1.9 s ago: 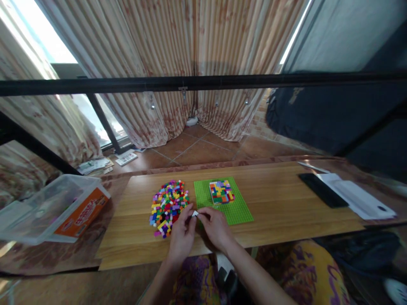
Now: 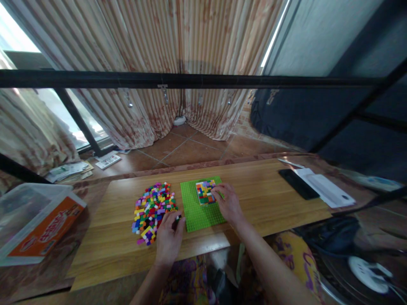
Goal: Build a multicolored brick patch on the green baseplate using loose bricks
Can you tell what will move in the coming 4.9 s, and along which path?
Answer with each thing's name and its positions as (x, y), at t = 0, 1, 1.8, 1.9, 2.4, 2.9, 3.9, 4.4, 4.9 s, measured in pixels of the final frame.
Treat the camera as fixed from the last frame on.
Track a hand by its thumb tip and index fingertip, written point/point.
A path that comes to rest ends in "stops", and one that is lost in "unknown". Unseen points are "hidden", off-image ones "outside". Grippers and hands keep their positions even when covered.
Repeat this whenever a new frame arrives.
small dark brick: hidden hidden hidden hidden (179, 214) (182, 213) (213, 194) stops
right hand: (213, 191)/(210, 194) (213, 192)/(212, 192) (201, 212)/(194, 210) (193, 217)/(185, 214) (184, 217)/(177, 216) (185, 216)/(179, 211) (216, 196)/(213, 194) (217, 195)/(215, 194) (214, 192)/(215, 191)

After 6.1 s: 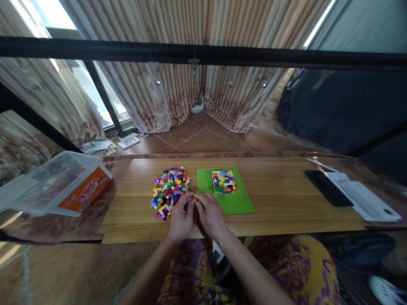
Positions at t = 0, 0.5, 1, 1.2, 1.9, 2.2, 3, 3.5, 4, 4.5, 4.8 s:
small yellow brick: (194, 198) (193, 198) (193, 200) (194, 201) (233, 192) (230, 188) (231, 188) (231, 189) hidden hidden hidden
left hand: (193, 202)/(196, 195) (191, 198)/(194, 193) (192, 200)/(193, 194) (194, 200)/(194, 194) (195, 201)/(195, 197) (195, 201)/(195, 197) (195, 201)/(195, 197) (194, 202)/(194, 196) (195, 205)/(196, 190) (198, 206)/(197, 190) (198, 205)/(202, 203)
right hand: (197, 202)/(191, 197) (197, 200)/(192, 200) (197, 202)/(190, 200) (197, 203)/(190, 197) (235, 196)/(231, 192) (233, 189)/(230, 187) (234, 188)/(233, 190) (234, 189)/(233, 191) (206, 202)/(200, 197) (203, 203)/(199, 204) (203, 203)/(199, 203)

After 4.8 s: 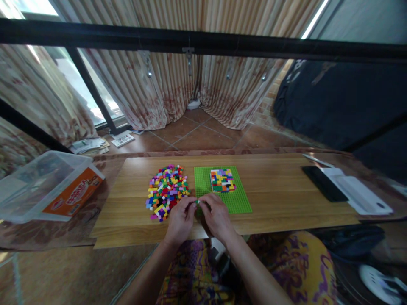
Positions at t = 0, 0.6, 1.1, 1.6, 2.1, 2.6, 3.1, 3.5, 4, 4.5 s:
small white brick: (197, 202) (197, 201) (197, 201) (225, 195) (231, 189) stops
right hand: (201, 203)/(197, 203) (199, 202)/(195, 203) (200, 202)/(195, 203) (228, 199)/(223, 193) (233, 191)/(229, 189) (231, 188)/(229, 186) stops

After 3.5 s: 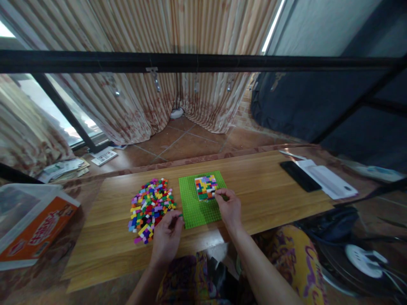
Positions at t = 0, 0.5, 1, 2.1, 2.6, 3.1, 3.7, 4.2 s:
small green brick: (181, 215) (181, 214) (181, 216) (182, 217) (196, 201) (199, 197) (201, 196) (204, 194)
left hand: (182, 219)/(183, 218) (182, 219)/(184, 217) (182, 218)/(183, 218) (183, 221)/(185, 217) (193, 204)/(200, 201) (196, 209)/(201, 196) (197, 210)/(201, 197) (198, 212)/(204, 197)
right hand: (217, 194)/(215, 194) (216, 193)/(215, 194) (215, 193)/(215, 194) (236, 194)/(230, 182) (249, 191)/(248, 186) stops

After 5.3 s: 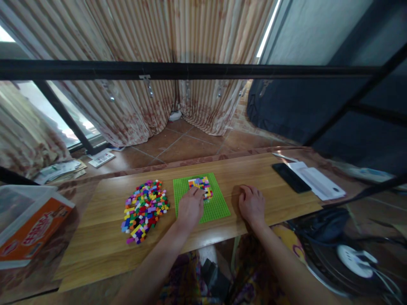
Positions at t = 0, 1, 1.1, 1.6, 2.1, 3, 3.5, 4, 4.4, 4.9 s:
left hand: (201, 197)/(206, 195) (202, 201)/(205, 197) (203, 201)/(205, 198) (171, 208)/(176, 198) (162, 204)/(165, 203) (204, 195)/(207, 196) (203, 195)/(206, 199) (203, 197)/(206, 199) (199, 200)/(192, 178) (200, 208)/(194, 180)

